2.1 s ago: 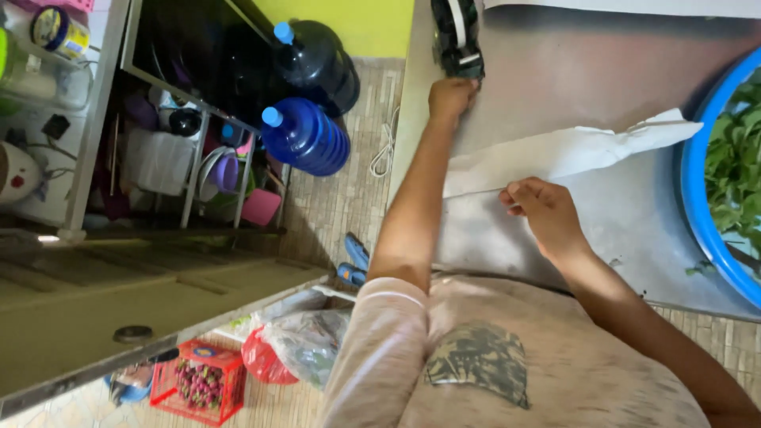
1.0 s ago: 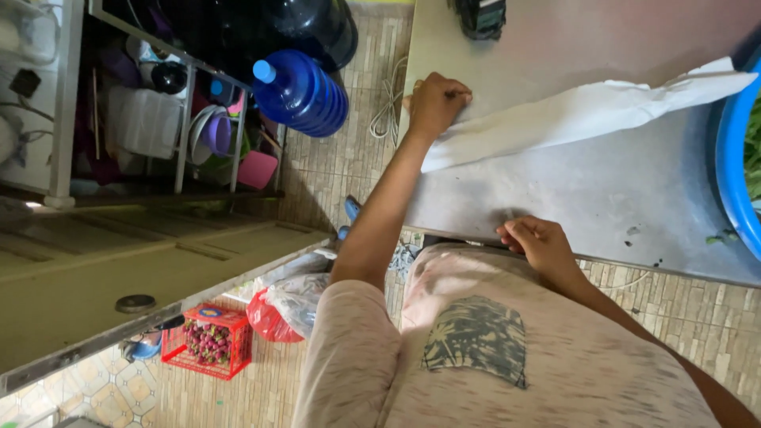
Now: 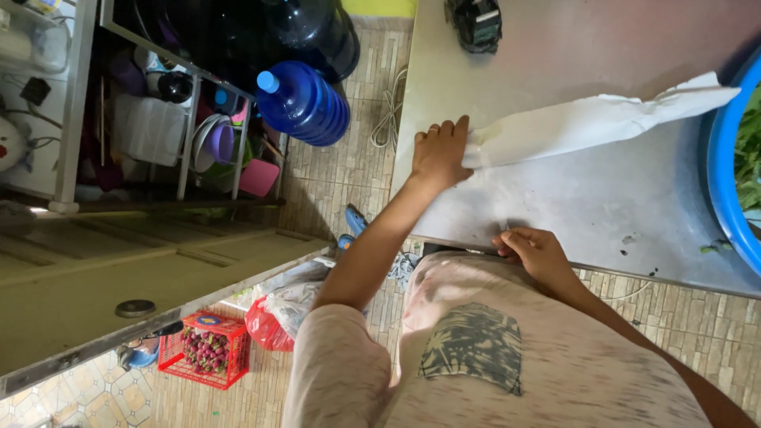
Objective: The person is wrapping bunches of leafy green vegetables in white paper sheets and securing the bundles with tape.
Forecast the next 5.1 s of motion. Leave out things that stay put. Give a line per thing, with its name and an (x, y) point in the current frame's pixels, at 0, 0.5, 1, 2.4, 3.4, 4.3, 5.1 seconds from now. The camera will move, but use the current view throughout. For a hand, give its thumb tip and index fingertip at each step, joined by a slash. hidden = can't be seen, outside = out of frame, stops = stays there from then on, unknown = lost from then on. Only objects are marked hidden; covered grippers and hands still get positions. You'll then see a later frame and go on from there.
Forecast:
white paper-wrapped vegetable bundle: (564, 127) (560, 128) (561, 127) (564, 121) (556, 113) (665, 87) (669, 49)
strip of clear tape: (492, 181) (492, 183) (484, 184) (501, 194) hidden hidden hidden
left hand: (468, 173)/(465, 122) (460, 165)/(466, 133) (453, 121)/(452, 119) (477, 175)/(478, 148) (486, 173)/(492, 155) (516, 168)/(537, 151) (543, 108)/(531, 112)
right hand: (503, 235)/(499, 243) (506, 237)/(501, 244) (501, 242)/(496, 247) (509, 239)/(500, 241) (560, 136)/(537, 142) (700, 81)/(664, 18) (715, 38)/(640, 16)

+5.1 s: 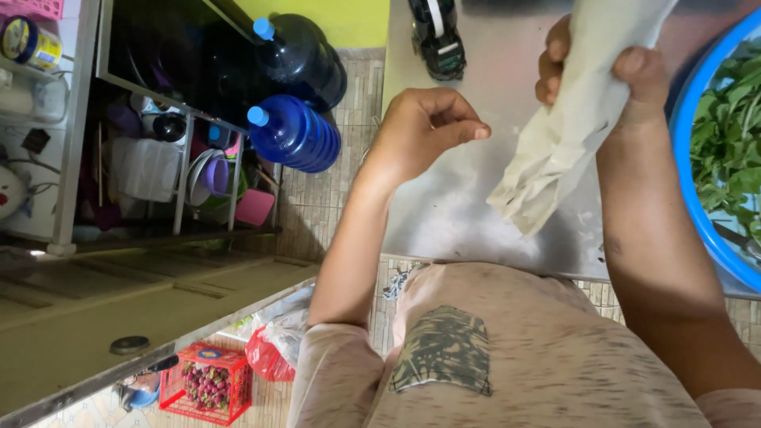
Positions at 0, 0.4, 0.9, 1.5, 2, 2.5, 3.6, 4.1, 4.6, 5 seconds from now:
white paper-wrapped vegetable bundle: (601, 69) (547, 60) (547, 41) (552, 25) (559, 22) (568, 27) (569, 53) (562, 56) (560, 60) (545, 87)
left hand: (489, 129)/(479, 133) (518, 141)/(493, 146) (494, 111)/(482, 123) (506, 113)/(495, 119) (525, 128)/(511, 125) (498, 122)/(468, 89) (494, 154)/(487, 159) (508, 152)/(518, 138) (506, 169)/(519, 157) (479, 187)/(497, 174)
right hand: (623, 61)/(564, 44) (543, 43)/(546, 20) (529, 32)/outside (531, 25)/outside (536, 22)/outside (552, 24)/outside (596, 30)/(588, 17) (578, 44)/(571, 24) (566, 63)/(554, 45) (577, 67)/(567, 46)

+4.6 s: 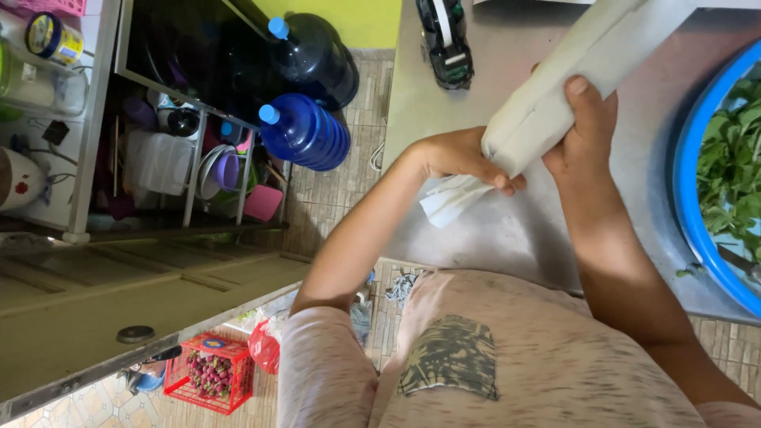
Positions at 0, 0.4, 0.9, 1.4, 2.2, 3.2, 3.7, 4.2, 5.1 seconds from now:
white paper-wrapped vegetable bundle: (568, 77) (554, 102) (532, 144) (513, 162) (514, 150) stops
strip of clear tape: hidden hidden hidden hidden hidden (473, 130) (484, 155) (486, 156) (516, 181)
left hand: (507, 185)/(523, 173) (482, 199)/(501, 186) (447, 221)/(453, 213) (413, 199)/(414, 198) (425, 112)/(409, 110) (457, 70)/(451, 64) (450, 74)/(458, 80) (463, 65)/(465, 69) (486, 101)/(485, 90)
right hand: (572, 83)/(562, 63) (584, 86)/(576, 63) (562, 118)/(564, 107) (554, 163)/(568, 166) (490, 62)/(488, 68) (508, 187)/(500, 190) (523, 235)/(514, 241) (511, 237)/(501, 246) (558, 274)/(548, 280)

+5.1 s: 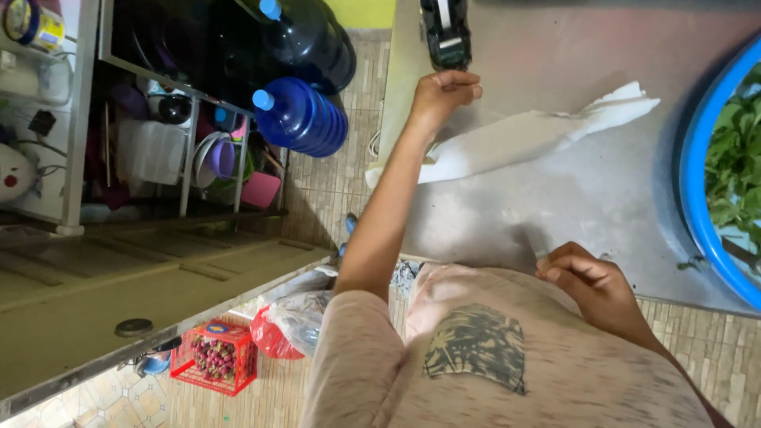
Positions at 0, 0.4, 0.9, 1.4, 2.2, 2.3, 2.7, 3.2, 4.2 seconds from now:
white paper-wrapped vegetable bundle: (509, 140) (509, 140) (509, 140) (513, 139) (564, 130) (584, 146) (612, 225) (608, 212) (645, 135)
strip of clear tape: (509, 174) (510, 180) (510, 185) (513, 190) hidden hidden hidden hidden hidden
left hand: (479, 89)/(478, 77) (479, 94)/(481, 93) (485, 113)/(480, 107) (493, 186)/(490, 114) (515, 178)/(524, 131) (526, 194)/(547, 136) (539, 245)/(584, 187) (534, 235)/(577, 174) (595, 203)/(589, 118)
right hand: (549, 270)/(538, 276) (547, 268)/(536, 275) (541, 265)/(532, 273) (538, 268)/(533, 272) (558, 237)/(551, 238) (565, 214)/(562, 210) (586, 115)/(578, 108) (564, 118)/(549, 116) (637, 138)/(644, 105)

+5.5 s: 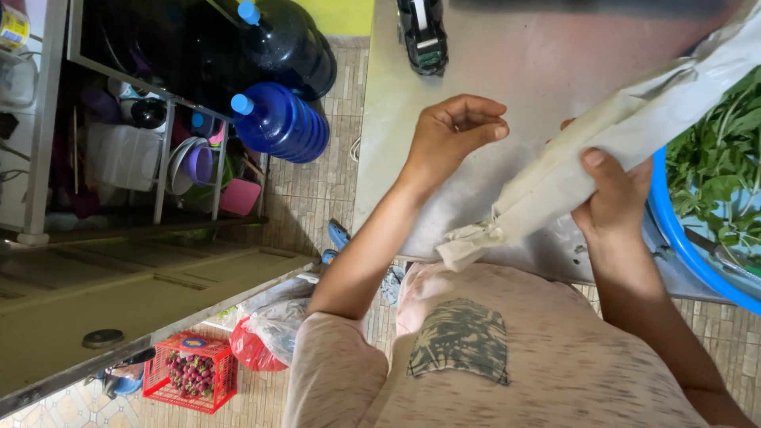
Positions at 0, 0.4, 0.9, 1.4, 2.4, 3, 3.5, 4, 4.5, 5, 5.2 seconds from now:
white paper-wrapped vegetable bundle: (601, 145) (586, 136) (588, 124) (582, 127) (490, 144) (485, 137) stops
strip of clear tape: hidden hidden hidden hidden hidden hidden hidden hidden (440, 130) (442, 136) (460, 140)
left hand: (506, 130)/(502, 111) (520, 150)/(509, 149) (552, 168)/(538, 161) (539, 168)/(518, 137) (439, 174)/(443, 138) (443, 170)/(449, 123) (430, 66)/(418, 42) (425, 55)/(421, 50) (418, 51)/(431, 60) (432, 74)/(434, 76) (452, 65)/(453, 55)
right hand: (588, 152)/(608, 111) (564, 137)/(605, 103) (559, 128)/(604, 97) (558, 132)/(586, 100) (536, 148)/(544, 142) (518, 155)/(514, 158) (430, 29)/(436, 46) (440, 104)/(435, 109) (463, 208)/(454, 211) (461, 202)/(453, 210) (475, 222)/(465, 228)

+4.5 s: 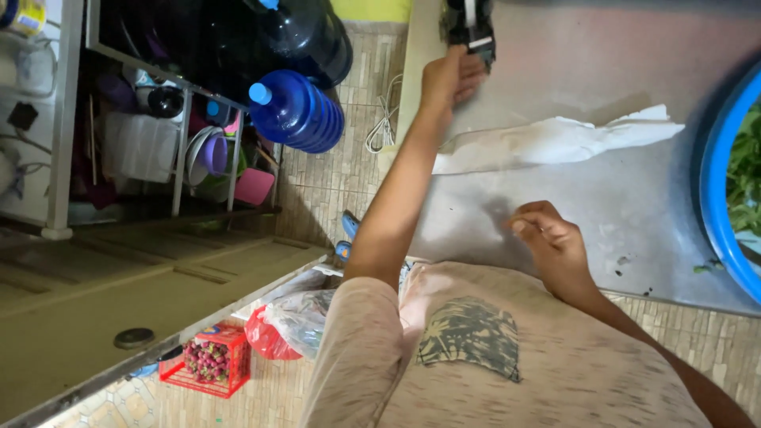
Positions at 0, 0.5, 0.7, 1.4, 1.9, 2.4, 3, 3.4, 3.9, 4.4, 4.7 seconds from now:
white paper-wrapped vegetable bundle: (529, 145) (529, 145) (529, 145) (529, 145) (529, 145) (529, 145) (529, 147) (527, 143) (577, 134) (624, 220) (622, 238)
strip of clear tape: (495, 140) (490, 144) (512, 149) (557, 165) (554, 177) (560, 177) (565, 183) (563, 182) hidden hidden hidden
left hand: (470, 53)/(480, 61) (477, 76)/(478, 77) (503, 67)/(504, 56) (543, 84)/(545, 83) (543, 100)/(542, 104) (556, 152)/(554, 78) (536, 189)/(564, 116) (530, 170)/(539, 126) (570, 168)/(586, 115) (602, 244)/(658, 193) (602, 258)/(670, 201)
right hand: (518, 224)/(506, 226) (514, 217)/(503, 223) (529, 239)/(517, 243) (583, 255)/(569, 256) (574, 255)/(559, 256) (576, 253)/(562, 256) (572, 255)/(563, 257) (572, 255)/(563, 256) (576, 234)/(568, 231) (646, 154)/(639, 144) (665, 166)/(654, 148)

